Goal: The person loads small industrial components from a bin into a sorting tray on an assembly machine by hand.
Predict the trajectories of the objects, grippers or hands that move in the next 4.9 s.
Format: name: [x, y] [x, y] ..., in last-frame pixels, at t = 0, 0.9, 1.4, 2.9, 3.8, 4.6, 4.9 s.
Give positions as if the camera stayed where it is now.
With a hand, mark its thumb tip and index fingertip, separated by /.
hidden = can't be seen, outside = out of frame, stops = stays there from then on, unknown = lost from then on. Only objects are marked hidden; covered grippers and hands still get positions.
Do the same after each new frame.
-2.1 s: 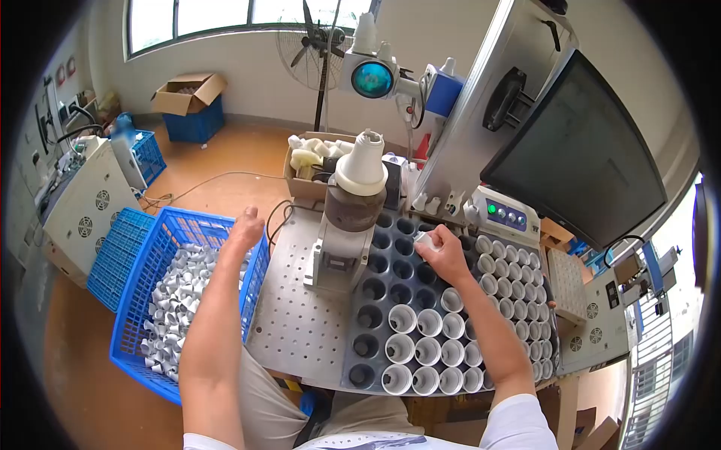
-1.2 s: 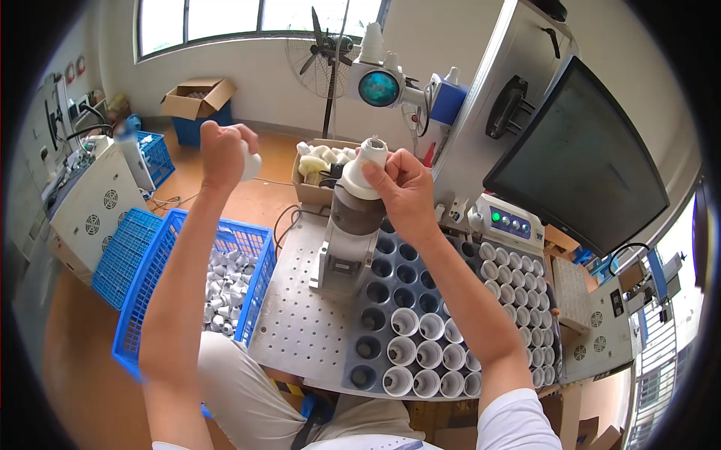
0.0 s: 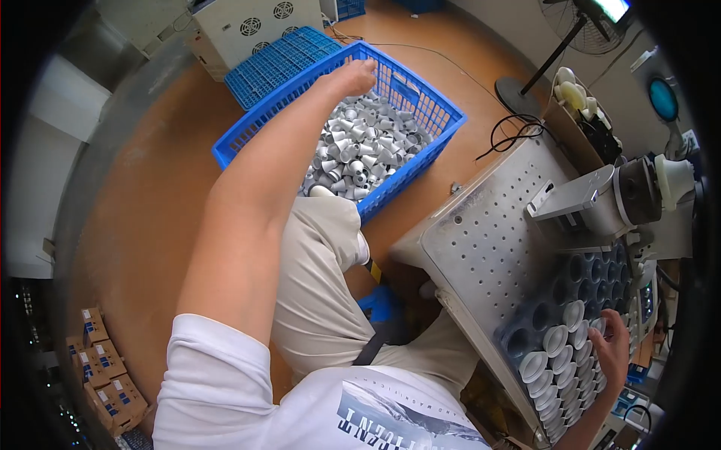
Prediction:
white plastic lamp cup: [597, 327] [624, 272] stops
left hand: [366, 79]/[369, 73] [325, 37]/[319, 33] [336, 105]/[338, 103] [364, 113]/[366, 110] [367, 112]/[368, 109] [386, 110]/[388, 110] [431, 103]/[430, 101]
right hand: [593, 333]/[604, 316] [626, 269]/[631, 278] [619, 274]/[626, 273] [620, 274]/[625, 281] [618, 276]/[627, 287] stops

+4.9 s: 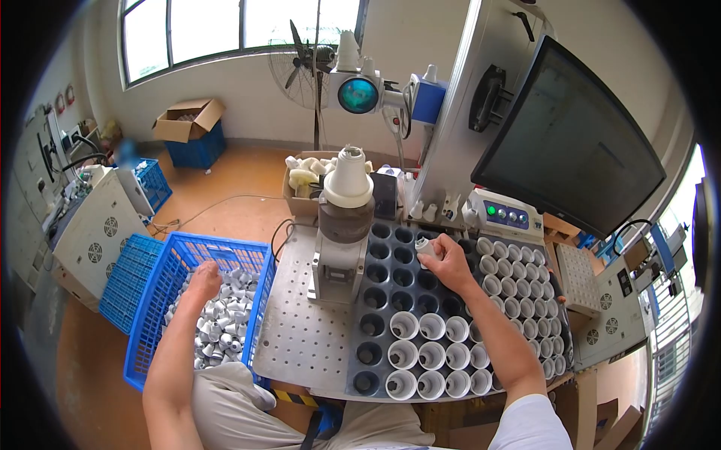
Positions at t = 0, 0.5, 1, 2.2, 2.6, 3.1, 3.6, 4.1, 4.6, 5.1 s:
white plastic lamp cup: [426, 249] [415, 153] [350, 172] [348, 172] [348, 172] [348, 172] [348, 172] [348, 172] [348, 172] hidden
white plastic lamp cup: hidden [470, 310] hidden [448, 251] [421, 242] [420, 242] [420, 243] [420, 242] [424, 195] [346, 172]
left hand: [213, 275]/[214, 272] [344, 145]/[356, 154] [186, 274]/[185, 268] [189, 295]/[190, 291] [188, 299]/[189, 296] [197, 294]/[199, 291] [195, 296]/[197, 291] [196, 295]/[197, 291] [316, 147]/[317, 143] [197, 241]/[196, 241]
right hand: [423, 258]/[440, 256] [415, 149]/[437, 165] [354, 184]/[378, 197] [452, 263]/[461, 245] [414, 248]/[433, 247] [415, 248]/[435, 247] [415, 248]/[435, 247] [415, 248]/[435, 247] [421, 191]/[441, 201] [342, 175]/[373, 187]

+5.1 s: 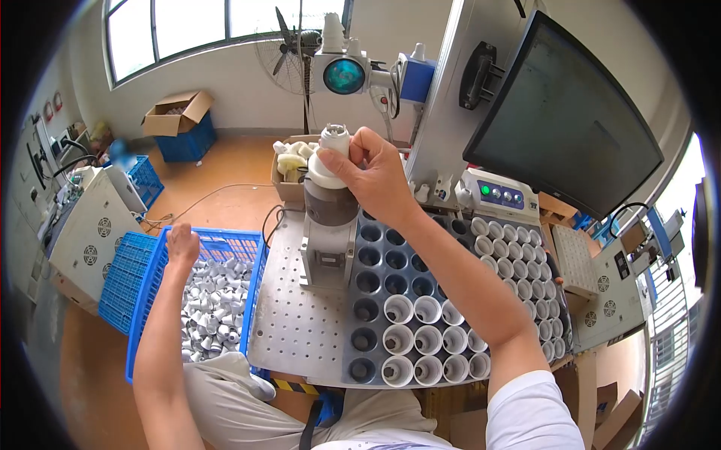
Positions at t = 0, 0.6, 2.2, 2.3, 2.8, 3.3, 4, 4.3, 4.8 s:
white plastic lamp cup: [398, 309] [399, 303] [399, 227] [398, 227] [398, 227] [406, 200] [418, 151] [335, 152] [334, 152]
left hand: [186, 234]/[186, 233] [183, 277]/[185, 274] [190, 292]/[191, 289] [190, 292]/[191, 289] [191, 292]/[191, 289] [191, 291]/[192, 288] [308, 124]/[307, 125] [222, 159]/[230, 165] [186, 281]/[188, 279]
right hand: [325, 155]/[358, 166] [395, 312]/[402, 291] [397, 237]/[412, 232] stops

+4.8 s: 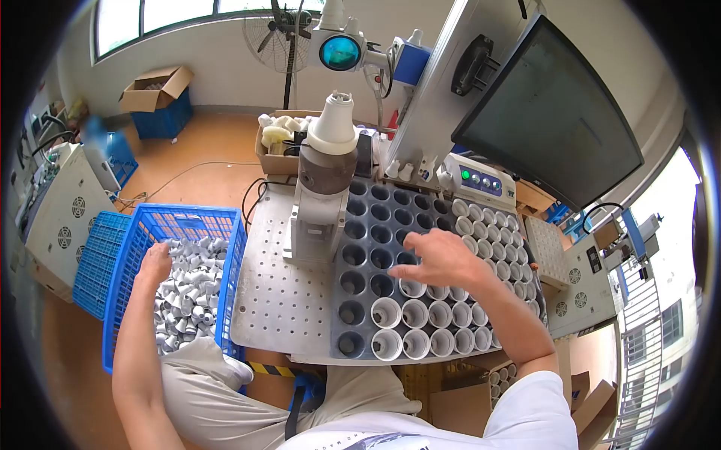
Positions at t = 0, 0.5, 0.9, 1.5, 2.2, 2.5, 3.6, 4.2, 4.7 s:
white plastic lamp cup: [412, 286] [415, 273] [408, 205] [409, 208] [408, 208] [408, 208] [408, 204] [331, 121] [334, 120]
left hand: [163, 258]/[165, 256] [169, 265]/[170, 263] [169, 269]/[171, 267] [180, 264]/[181, 262] [177, 265]/[178, 262] [177, 265]/[178, 262] [195, 205]/[194, 203] [197, 156]/[199, 162] [168, 252]/[169, 249]
right hand: [396, 269]/[416, 252] [412, 274]/[419, 258] [408, 216]/[417, 203] [406, 216]/[422, 209] unknown

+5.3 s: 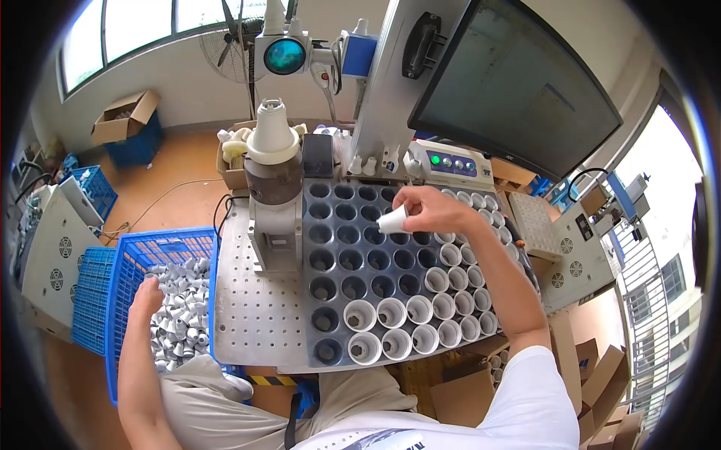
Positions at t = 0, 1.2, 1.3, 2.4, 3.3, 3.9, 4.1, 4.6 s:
white plastic lamp cup: [393, 220] [366, 197] [365, 197] [365, 194] [272, 127] stops
white plastic lamp cup: [436, 280] [436, 280] [436, 280] [436, 280] [436, 280] [423, 244] [377, 193] [359, 205]
left hand: [155, 289]/[156, 287] [162, 288]/[165, 284] [163, 289]/[164, 284] [162, 233]/[161, 231] [148, 295]/[149, 293] [156, 290]/[157, 286] [157, 294]/[157, 289] [155, 295]/[157, 292]
right hand: [407, 229]/[403, 213] [363, 206]/[380, 198] [364, 206]/[380, 198] [365, 202]/[382, 198] [303, 167]/[320, 161] [428, 255]/[429, 232] [377, 210]/[384, 192] [357, 212]/[363, 194]

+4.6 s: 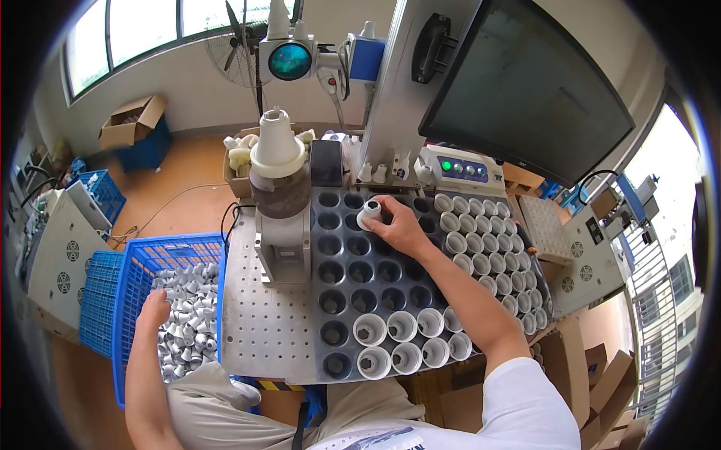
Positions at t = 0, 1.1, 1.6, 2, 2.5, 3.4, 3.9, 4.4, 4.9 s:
white plastic lamp cup: [276, 138] [276, 138] [276, 138] [276, 138] [171, 192] hidden hidden hidden hidden
white plastic lamp cup: [370, 215] [370, 215] [370, 215] [376, 195] [276, 141] stops
white plastic lamp cup: [368, 330] [368, 330] [368, 330] [368, 330] [368, 330] [366, 322] [380, 216] stops
left hand: [162, 303]/[164, 300] [170, 297]/[173, 293] [170, 296]/[173, 293] [172, 199]/[171, 199] [155, 173]/[162, 180] [161, 300]/[162, 297] [159, 304]/[160, 301] [169, 297]/[171, 295] [168, 298]/[170, 294]
right hand: [367, 223]/[373, 203] [369, 220]/[373, 203] [369, 220]/[372, 204] [376, 192]/[377, 182] [269, 136]/[273, 124] [358, 335]/[375, 307] [376, 223]/[395, 215] stops

